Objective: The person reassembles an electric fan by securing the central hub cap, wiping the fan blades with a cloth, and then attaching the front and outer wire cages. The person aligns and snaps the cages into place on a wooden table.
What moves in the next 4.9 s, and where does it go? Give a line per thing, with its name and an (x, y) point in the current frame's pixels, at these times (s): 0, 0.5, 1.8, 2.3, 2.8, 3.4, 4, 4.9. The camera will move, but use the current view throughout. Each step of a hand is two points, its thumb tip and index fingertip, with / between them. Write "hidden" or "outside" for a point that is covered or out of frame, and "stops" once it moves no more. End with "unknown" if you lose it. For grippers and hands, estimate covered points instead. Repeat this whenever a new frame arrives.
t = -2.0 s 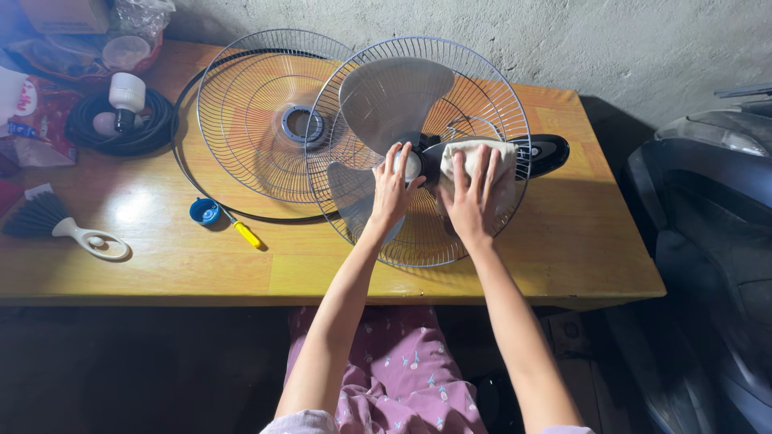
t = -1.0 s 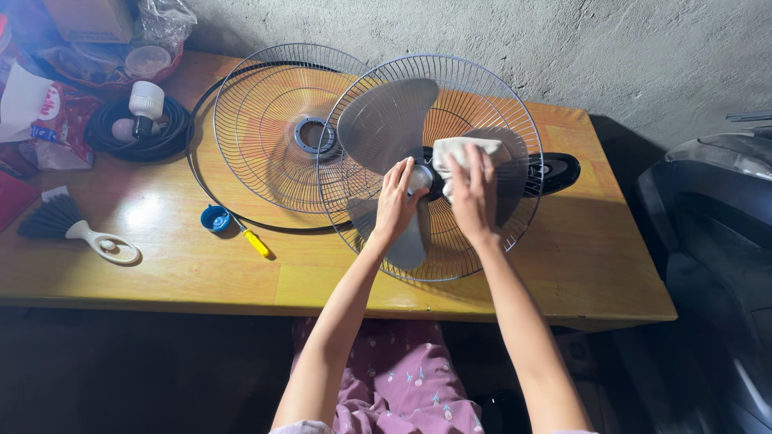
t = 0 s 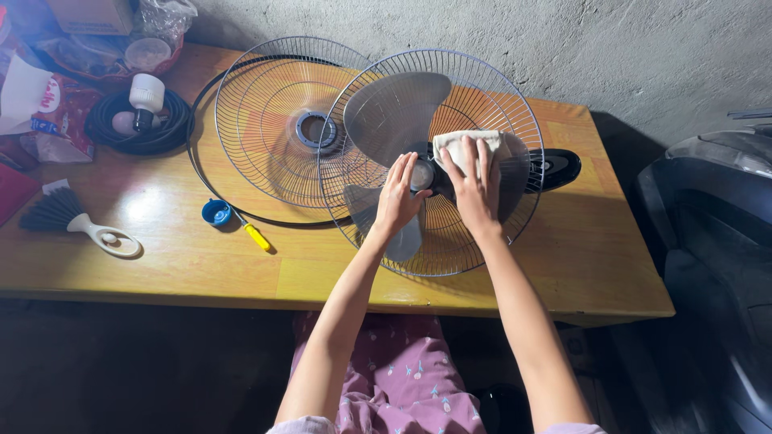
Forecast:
off-white cleaning cloth: (466, 148) (464, 207) (493, 156) (459, 172) (480, 158) (468, 190) (439, 241) (458, 160)
right hand: (464, 178)/(446, 154) (464, 238)/(448, 218) (485, 176)/(479, 151) (450, 193)/(444, 165) (473, 188)/(460, 161) (467, 214)/(454, 194) (450, 255)/(439, 238) (453, 187)/(444, 162)

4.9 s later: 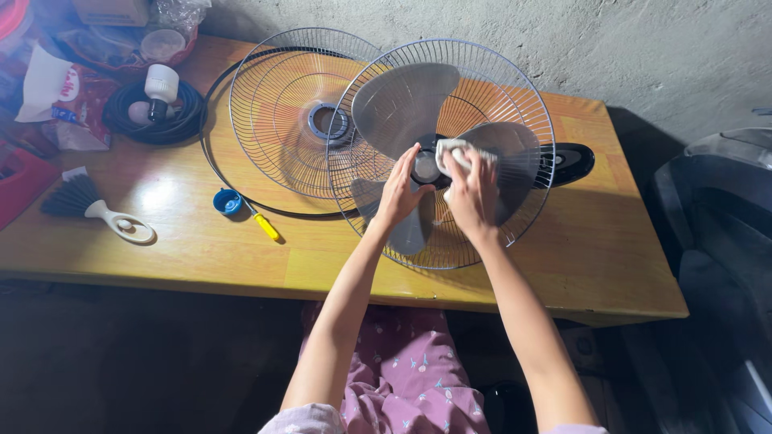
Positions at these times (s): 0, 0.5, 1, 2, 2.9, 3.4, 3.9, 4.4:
off-white cleaning cloth: (460, 156) (453, 194) (502, 141) (488, 245) (523, 274) (533, 281) stops
left hand: (432, 190)/(415, 145) (431, 188)/(415, 145) (427, 187)/(424, 145) (450, 203)/(439, 206) (506, 240)/(511, 229) (406, 202)/(405, 189) (283, 193)/(267, 177) (275, 186)/(259, 178)
right hand: (455, 183)/(446, 157) (452, 221)/(448, 208) (485, 170)/(486, 140) (490, 227)/(486, 216) (531, 235)/(533, 240) (430, 205)/(434, 189) (315, 201)/(311, 183) (299, 212)/(296, 192)

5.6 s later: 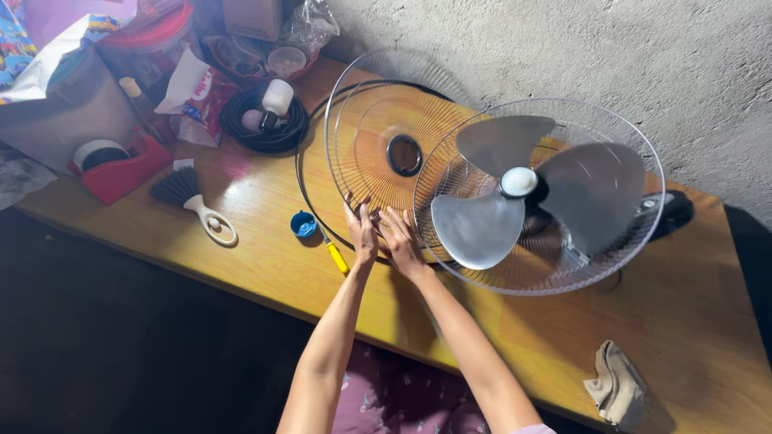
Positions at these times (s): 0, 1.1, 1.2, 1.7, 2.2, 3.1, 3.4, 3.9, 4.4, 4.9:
electric fan with grey blades and rear cage: (533, 190) (561, 181) (566, 184) (559, 204) (544, 224) (552, 235) stops
front wire cage with logo badge: (404, 151) (361, 134) (353, 127) (363, 87) (446, 101) (525, 78) (639, 128) (572, 153) (580, 187) (562, 192)
left hand: (363, 205)/(350, 191) (341, 200)/(316, 179) (332, 199)/(308, 180) (340, 198)/(310, 171) (393, 212)/(371, 182) (472, 231)/(439, 198) (535, 239)/(513, 213) (493, 207)/(457, 170) (431, 193)/(426, 192) (422, 196)/(421, 224)
right hand: (379, 243)/(374, 218) (479, 221)/(479, 221) (484, 228)/(481, 229) (466, 273)/(463, 265) (435, 284)/(433, 274) (593, 292)/(571, 204) (600, 279)/(618, 210) (709, 308)/(716, 283) (706, 307)/(712, 300) (723, 309)/(708, 290)

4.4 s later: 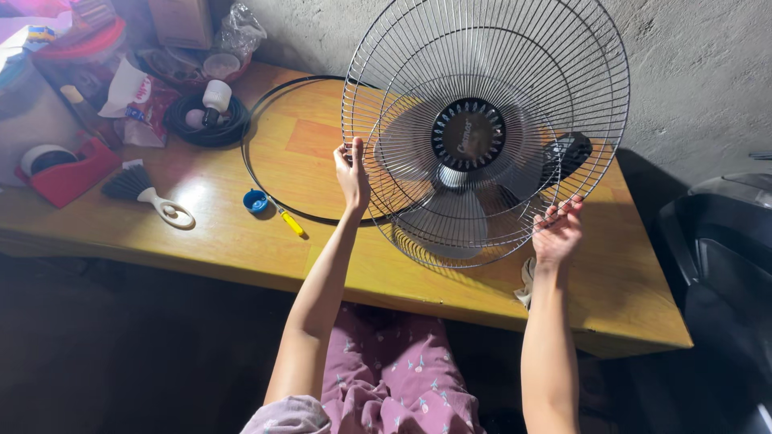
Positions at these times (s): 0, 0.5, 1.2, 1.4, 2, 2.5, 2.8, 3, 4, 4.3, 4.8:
front wire cage with logo badge: (474, 130) (462, 137) (458, 142) (460, 144) (469, 141) (452, 172) (450, 173) (451, 171) (448, 175) stops
left hand: (355, 141)/(355, 148) (351, 151)/(355, 178) (345, 153)/(346, 185) (347, 156)/(347, 189) (358, 163)/(367, 166) (381, 184)/(371, 203) (381, 184)/(372, 202) (382, 184)/(368, 207) (382, 186)/(368, 211) (382, 186)/(363, 201) (378, 186)/(355, 195)
right hand: (576, 207)/(578, 201) (584, 203)/(574, 193) (451, 170)/(478, 135) (421, 172)/(445, 135) (553, 171)/(595, 177) (525, 189)/(566, 189) (522, 188)/(559, 191) (522, 187)/(558, 189) (516, 187)/(550, 189) (515, 186)/(554, 186) (515, 183)/(549, 181)

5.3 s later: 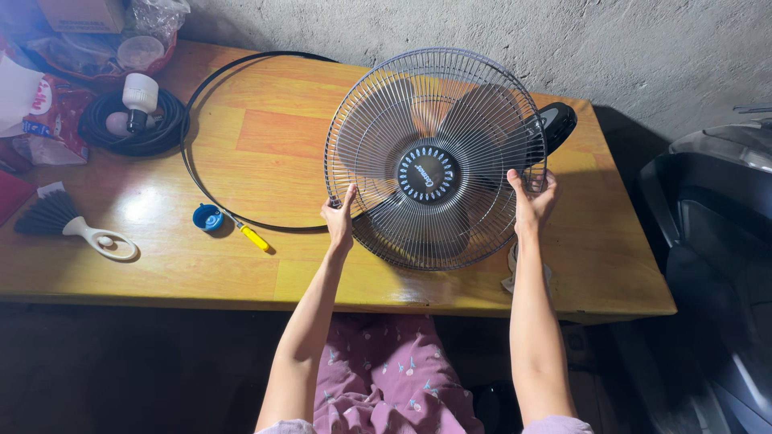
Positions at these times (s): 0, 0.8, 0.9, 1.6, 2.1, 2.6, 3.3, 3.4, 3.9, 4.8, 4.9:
front wire cage with logo badge: (428, 170) (424, 175) (423, 175) (424, 182) (423, 177) (424, 177) (425, 176) (425, 177) (421, 182) (426, 187) (427, 195)
left hand: (354, 188)/(345, 197) (347, 196)/(325, 207) (346, 195)/(324, 208) (344, 197)/(325, 210) (342, 196)/(322, 211) (343, 195)/(322, 208) (345, 197)/(323, 209) (346, 197)/(323, 208) (344, 200)/(319, 208) (345, 202)/(315, 203) (337, 200)/(310, 199)
right hand: (512, 175)/(539, 169) (506, 175)/(548, 162) (504, 172)/(546, 158) (451, 191)/(512, 152) (457, 178)/(518, 139) (456, 178)/(516, 142) (458, 176)/(519, 139) (458, 177)/(519, 139) (456, 182)/(518, 140) (451, 180)/(501, 140) (425, 178)/(460, 140)

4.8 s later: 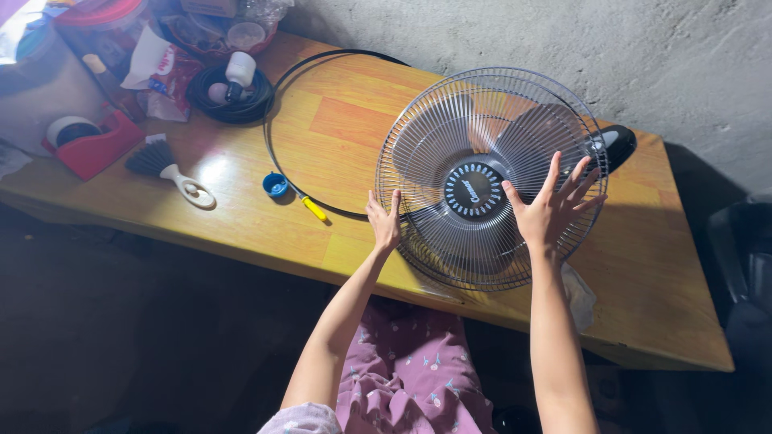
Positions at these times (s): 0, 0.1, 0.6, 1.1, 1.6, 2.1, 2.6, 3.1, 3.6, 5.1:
black plastic rim ring: (357, 135) (357, 135) (357, 135) (346, 137) (344, 135) (335, 106) (373, 86) (479, 122) (473, 138) (500, 144)
left hand: (396, 193)/(368, 192) (389, 191)/(364, 187) (322, 193)/(322, 191) (304, 198)/(297, 192) (303, 188)/(286, 188) (323, 147)/(311, 134) (390, 125)/(373, 103) (470, 145)/(470, 125) (435, 166)/(438, 157) (362, 157)/(333, 144)
right hand: (502, 184)/(558, 153) (478, 178)/(518, 146) (347, 218)/(343, 208) (348, 212)/(342, 205) (335, 216)/(334, 205) (352, 214)/(358, 191) (386, 206)/(392, 181) (435, 178)/(458, 159) (537, 158)/(531, 159) (631, 182)/(623, 181)

